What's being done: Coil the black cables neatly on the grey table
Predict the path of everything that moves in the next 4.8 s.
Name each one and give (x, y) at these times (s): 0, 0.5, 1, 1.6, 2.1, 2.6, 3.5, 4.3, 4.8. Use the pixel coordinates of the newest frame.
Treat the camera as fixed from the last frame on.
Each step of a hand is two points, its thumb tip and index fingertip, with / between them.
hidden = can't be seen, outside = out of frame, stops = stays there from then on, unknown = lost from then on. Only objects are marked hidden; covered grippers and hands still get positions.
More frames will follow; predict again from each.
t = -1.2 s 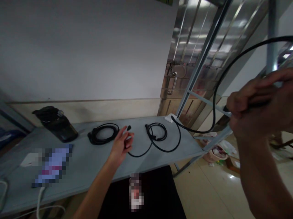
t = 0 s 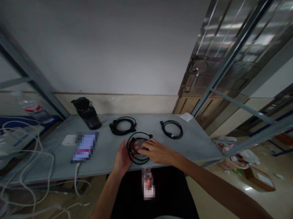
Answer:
black cable: (138, 148) (136, 141) (120, 124) (123, 124) stops
black cable: (172, 129) (172, 129) (172, 129) (172, 129) (172, 127) (158, 130) (160, 130) (156, 126) (191, 123)
left hand: (128, 139)/(134, 141) (130, 135)/(127, 140) (115, 121)/(111, 126) (120, 125)/(115, 121) (120, 125)/(118, 122) (128, 130)/(127, 127) (151, 125)/(152, 128) (146, 122)/(146, 127) (142, 121)/(143, 125)
right hand: (146, 153)/(139, 153) (146, 150)/(146, 140) (149, 146)/(149, 138) (149, 146)/(149, 139) (166, 133)/(168, 132) (148, 135)/(149, 134) (152, 132)/(152, 131) (168, 127)/(164, 130) outside

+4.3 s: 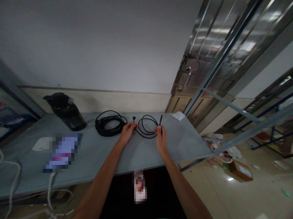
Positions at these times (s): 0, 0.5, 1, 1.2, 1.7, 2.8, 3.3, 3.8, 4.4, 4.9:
black cable: (147, 127) (184, 122) (159, 125) (143, 127) (143, 127) (141, 127) (139, 127) (140, 128) (140, 129) (111, 121)
left hand: (137, 122)/(137, 128) (133, 121)/(133, 125) (134, 121)/(135, 125) (133, 121)/(135, 124) (137, 121)/(137, 123) (134, 119)/(138, 125) (134, 118)/(135, 125) (139, 123)/(136, 119) (136, 120)/(135, 120) (105, 117)/(105, 115)
right hand: (161, 127)/(156, 130) outside/(282, 102) (185, 110)/(178, 112) (149, 131)/(146, 130) (148, 137)/(140, 134) (143, 138)/(152, 123) (146, 134)/(149, 123) (148, 134)/(150, 122) (147, 134)/(150, 122) (146, 134)/(146, 130)

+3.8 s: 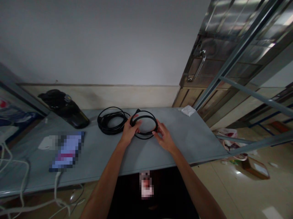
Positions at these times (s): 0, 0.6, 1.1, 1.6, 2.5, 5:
black cable: (145, 124) (145, 126) (114, 117) (114, 122) (138, 130) (143, 131)
black cable: (113, 123) (113, 123) (113, 123) (113, 123) (139, 133) (143, 133)
left hand: (143, 121)/(139, 115) (139, 118)/(139, 118) (106, 115)/(106, 112) (105, 126)/(96, 116) (132, 133)/(124, 121) unknown
right hand: (153, 132)/(155, 119) (152, 133)/(155, 119) (151, 133)/(151, 127) (152, 132)/(151, 130) (153, 132)/(153, 131) (152, 189)/(152, 174)

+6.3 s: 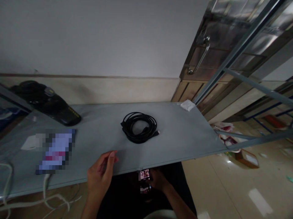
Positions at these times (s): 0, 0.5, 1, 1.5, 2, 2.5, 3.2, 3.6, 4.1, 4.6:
black cable: (140, 127) (140, 127) (140, 127) (140, 127) (139, 127) (145, 125) (164, 123) stops
black cable: (141, 130) (141, 130) (141, 130) (141, 130) (140, 129) (146, 126) (164, 124) stops
left hand: (115, 155)/(116, 153) (115, 155)/(115, 153) (115, 154)/(116, 153) (115, 155)/(116, 153) (131, 143)/(125, 132) (134, 141)/(134, 130) (133, 139)/(135, 138) (134, 138)/(135, 139) (133, 137)/(133, 138) (132, 137)/(132, 138)
right hand: (148, 182)/(147, 174) (150, 173)/(146, 172) (149, 176)/(148, 173) (152, 179)/(150, 177) (158, 181)/(155, 183) (136, 140)/(140, 132) (157, 134)/(162, 133) stops

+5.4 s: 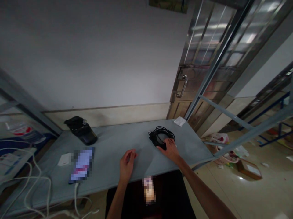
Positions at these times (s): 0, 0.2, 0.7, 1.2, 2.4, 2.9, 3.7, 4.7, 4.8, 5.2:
black cable: hidden hidden hidden hidden hidden hidden hidden (169, 137) (170, 136) (179, 138)
black cable: (162, 137) (162, 137) (165, 133) (148, 106) (143, 150) (144, 151) (144, 151) (131, 148) stops
left hand: (134, 151)/(136, 152) (135, 151)/(136, 151) (134, 151)/(135, 151) (135, 151)/(136, 151) (137, 157)/(137, 149) (133, 151)/(132, 148) (144, 161)/(146, 158) (140, 159)/(141, 157) (141, 159)/(141, 157) (143, 160)/(142, 158)
right hand: (158, 146)/(163, 145) (158, 145)/(163, 145) (172, 114)/(166, 123) outside/(142, 16) (142, 156)/(137, 153) (141, 161)/(136, 158) (151, 153)/(155, 141) (171, 144)/(168, 142) (172, 143)/(169, 142) (181, 144)/(179, 142)

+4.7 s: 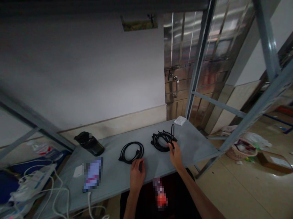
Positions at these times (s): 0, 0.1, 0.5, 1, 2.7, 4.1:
black cable: (168, 137) (169, 137) (173, 138) (155, 185) (152, 171) (136, 161)
left hand: (143, 162)/(144, 161) (143, 162)/(144, 161) (144, 163)/(144, 162) (150, 194)/(152, 194) (101, 190)/(105, 187) (125, 156)/(128, 157)

